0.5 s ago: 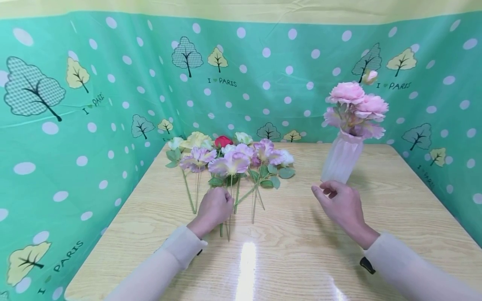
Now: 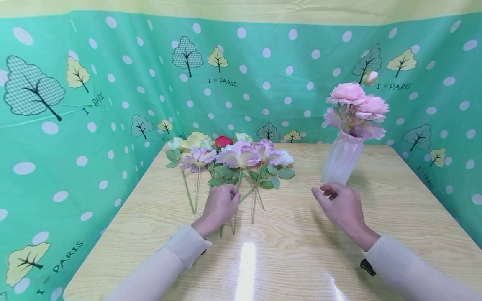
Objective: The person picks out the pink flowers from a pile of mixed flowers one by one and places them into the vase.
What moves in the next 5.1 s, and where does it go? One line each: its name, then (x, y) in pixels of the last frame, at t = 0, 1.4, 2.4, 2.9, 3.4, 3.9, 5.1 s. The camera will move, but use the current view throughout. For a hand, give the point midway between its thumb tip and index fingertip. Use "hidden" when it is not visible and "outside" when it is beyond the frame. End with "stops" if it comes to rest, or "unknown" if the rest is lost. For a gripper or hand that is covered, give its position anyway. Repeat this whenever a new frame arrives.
pink-purple flower with yellow streaks: (240, 158) (280, 151) (308, 149) (315, 151) (320, 147) (341, 140) (383, 117)
left hand: (236, 198) (271, 192) (287, 192) (290, 193) (291, 193) (279, 189) (255, 189)
right hand: (315, 192) (305, 188) (294, 178) (294, 177) (300, 175) (317, 168) (357, 143)

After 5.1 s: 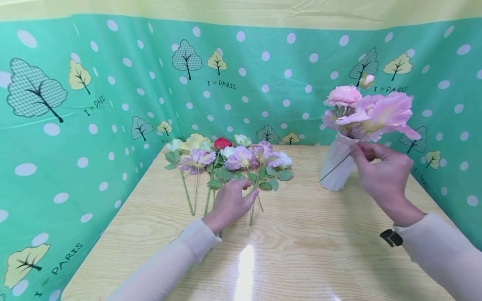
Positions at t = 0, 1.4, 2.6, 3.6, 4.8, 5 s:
pink-purple flower with yellow streaks: (379, 120) (442, 61) (402, 85) (371, 122) (365, 127) (365, 127)
left hand: (253, 190) (250, 192) (250, 192) (249, 192) (243, 190) (242, 190)
right hand: (353, 145) (399, 95) (371, 114) (353, 136) (337, 165) (333, 169)

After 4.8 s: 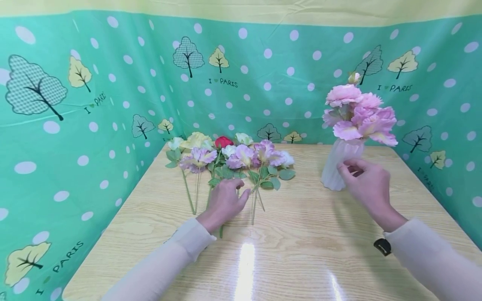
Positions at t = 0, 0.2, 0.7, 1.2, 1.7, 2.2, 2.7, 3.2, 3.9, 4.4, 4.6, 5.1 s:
pink-purple flower with yellow streaks: (198, 161) (198, 161) (198, 161) (198, 161) (198, 161) (198, 161) (198, 160) (201, 158) (208, 145) (224, 140) (229, 139) (248, 138)
left hand: (245, 189) (243, 190) (238, 190) (223, 185) (205, 181) (197, 193) (193, 196) (190, 195) (202, 185) (214, 184) (219, 184) (233, 185)
right hand: (341, 165) (335, 169) (323, 182) (318, 190) (317, 194) stops

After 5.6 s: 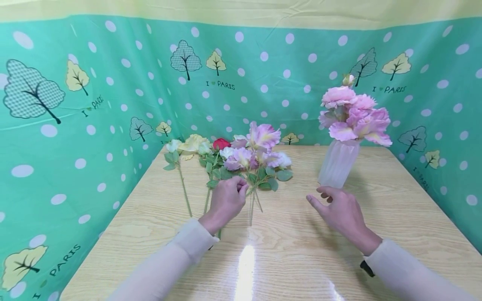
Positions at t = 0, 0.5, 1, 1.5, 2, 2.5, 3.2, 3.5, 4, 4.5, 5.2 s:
pink-purple flower with yellow streaks: (261, 140) (275, 140) (288, 142) (299, 144) (308, 146) (316, 149) (328, 155) (329, 155) (333, 153) (340, 148) (351, 143)
left hand: (244, 188) (255, 190) (264, 191) (272, 192) (279, 195) (283, 196) (287, 197) (289, 198) (286, 196) (277, 194) (265, 195)
right hand: (312, 195) (311, 197) (310, 196) (308, 194) (301, 186) (298, 181) (299, 179) (301, 179) (305, 178) (315, 173) (324, 168)

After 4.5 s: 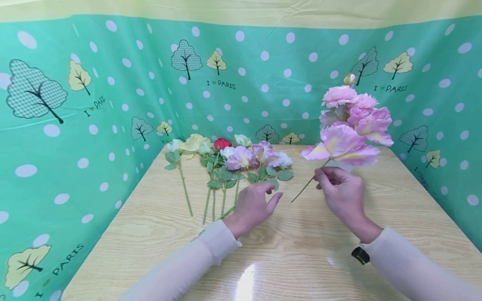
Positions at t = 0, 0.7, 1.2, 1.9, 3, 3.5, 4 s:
pink-purple flower with yellow streaks: (341, 147) (352, 143) (361, 138) (384, 125) hidden hidden (402, 109)
left hand: (278, 194) (266, 194) (261, 193) stops
right hand: (315, 172) (325, 167) (332, 162) (354, 147) unknown

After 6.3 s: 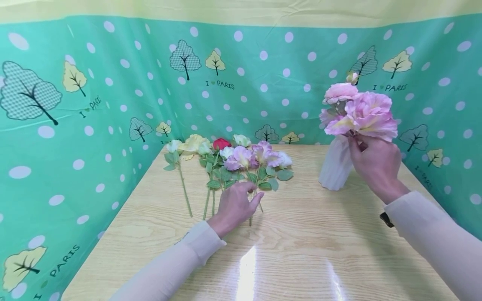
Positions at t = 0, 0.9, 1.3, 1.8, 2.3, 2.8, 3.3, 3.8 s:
left hand: (258, 193) (258, 193) (256, 193) (252, 193) (252, 196) (248, 200) (248, 202) (245, 205)
right hand: (351, 137) (343, 151) (337, 162) (330, 173) (323, 184) (317, 194) (313, 198) (313, 199)

